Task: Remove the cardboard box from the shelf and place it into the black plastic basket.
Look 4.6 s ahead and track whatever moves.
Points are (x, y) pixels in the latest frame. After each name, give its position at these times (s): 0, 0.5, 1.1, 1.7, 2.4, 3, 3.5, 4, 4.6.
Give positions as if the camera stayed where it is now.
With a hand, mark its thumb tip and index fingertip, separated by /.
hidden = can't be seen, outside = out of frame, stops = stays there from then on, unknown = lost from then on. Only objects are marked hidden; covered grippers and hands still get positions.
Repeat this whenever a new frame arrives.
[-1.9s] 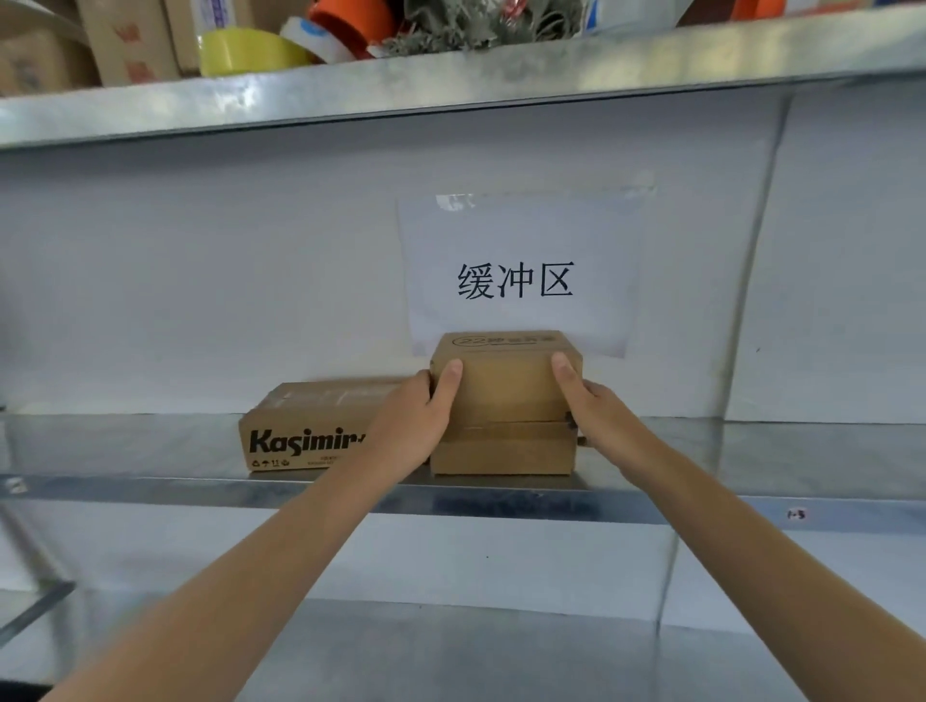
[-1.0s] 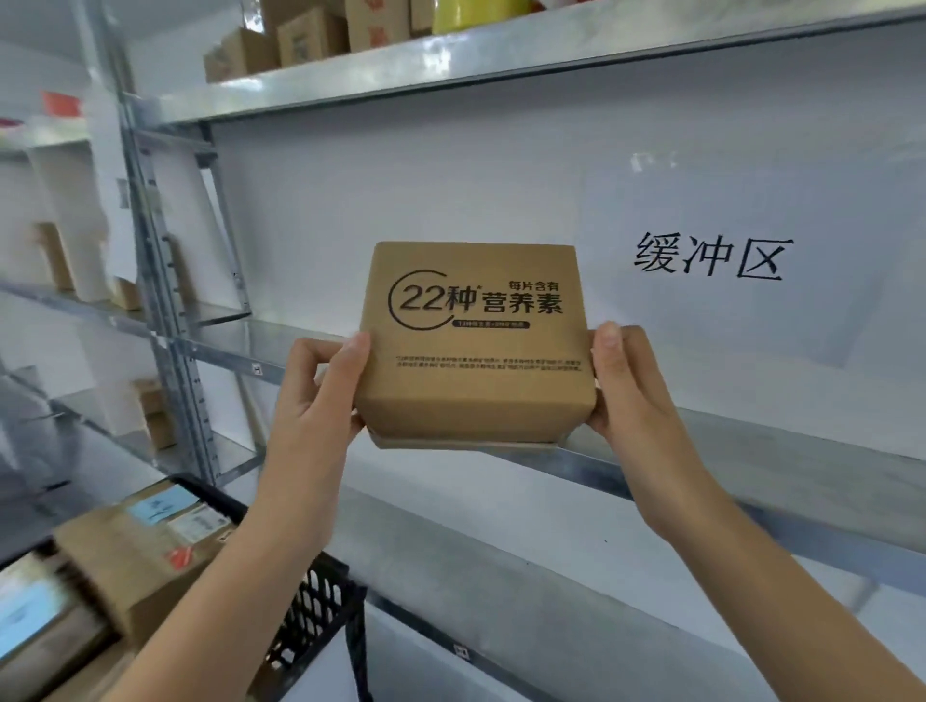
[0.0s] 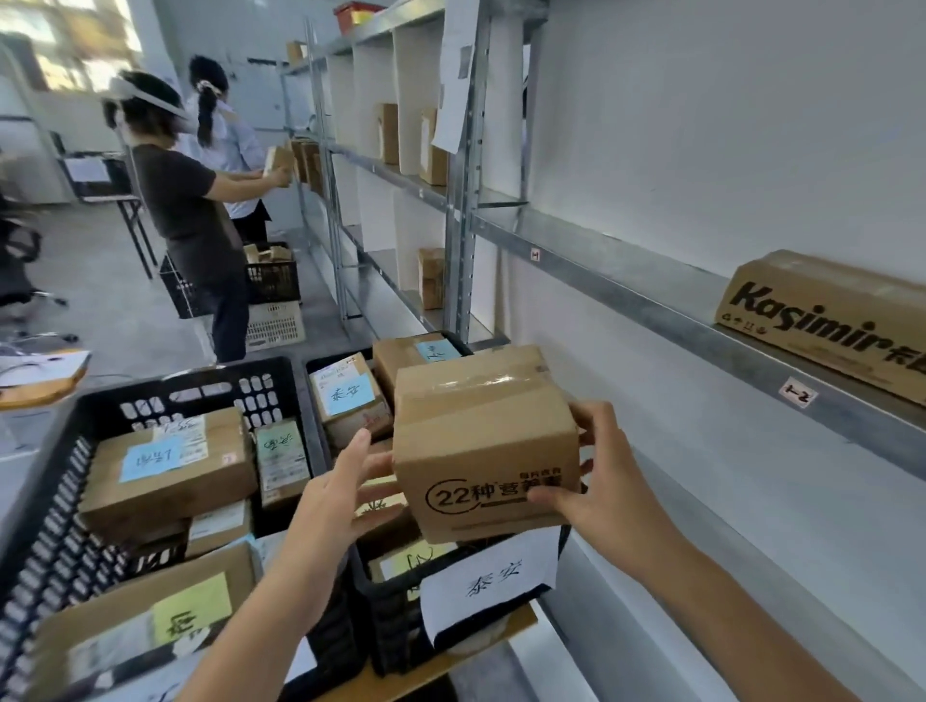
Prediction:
square cardboard box with green note: (485, 441) (464, 465) (560, 456) (519, 435) (185, 428) (124, 498) (142, 516) (145, 513) (114, 525)
left hand: (367, 435)/(410, 455) (353, 463)/(391, 481) (461, 458)/(478, 439) (453, 438)/(446, 431) (87, 428)/(103, 434) (29, 491)/(54, 507) (63, 517)/(54, 530) (83, 491)/(85, 478) (402, 315)/(403, 276)
right hand: (526, 491)/(556, 412) (570, 468)/(546, 449) (650, 451)/(643, 436) (568, 437)/(578, 381) (231, 404)/(256, 370) (154, 459)/(188, 438) (160, 481)/(196, 460) (176, 465)/(204, 455) (435, 308)/(451, 289)

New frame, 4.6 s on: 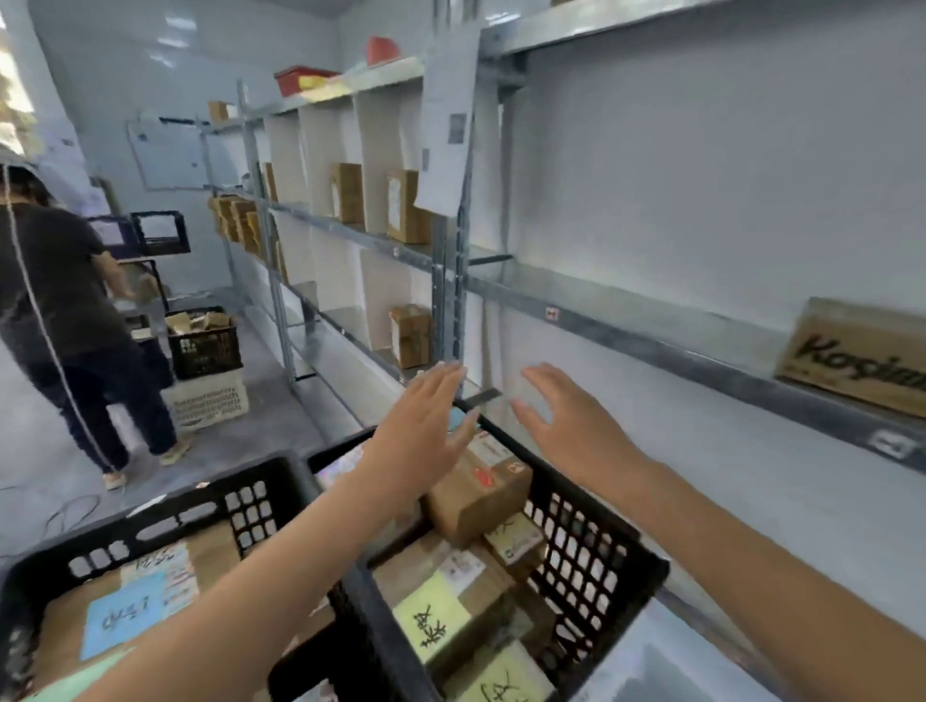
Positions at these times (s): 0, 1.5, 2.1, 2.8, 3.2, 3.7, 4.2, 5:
long Kasimir cardboard box with blue note: (861, 356) (882, 326) (563, 404) (376, 475) (349, 534) (304, 496) (286, 544) (289, 590)
left hand: (475, 408)/(462, 361) (778, 298)/(770, 318) (484, 408)/(489, 394) (262, 569)/(280, 553) (211, 595)/(241, 603) (208, 564)/(164, 547) (104, 605)/(120, 574) (167, 616)/(169, 586)
right hand: (512, 396)/(517, 370) outside (666, 397)/(673, 378) (467, 446)/(470, 448) (417, 487)/(441, 475) (337, 478)/(344, 468) (267, 499)/(312, 465) (266, 543)/(302, 500)

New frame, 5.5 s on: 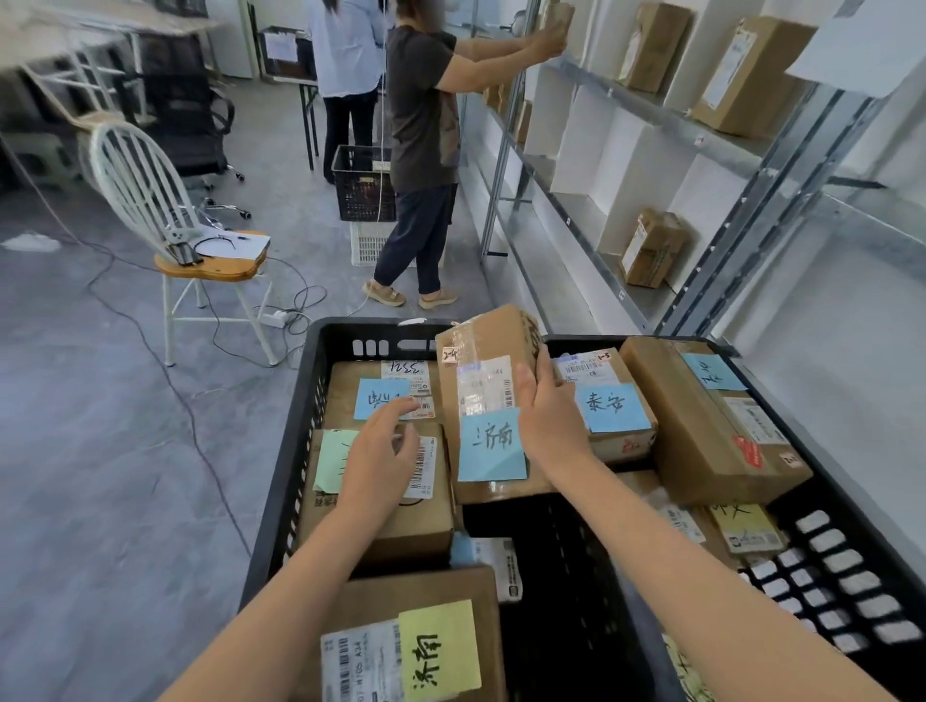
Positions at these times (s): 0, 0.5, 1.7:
long Kasimir cardboard box with blue note: (495, 405) (450, 376) (393, 379)
left hand: (411, 425)/(418, 400) (394, 430)/(420, 421) (385, 407)/(382, 378)
right hand: (523, 363)/(540, 342) (455, 320)/(450, 313) (437, 394)/(455, 357)

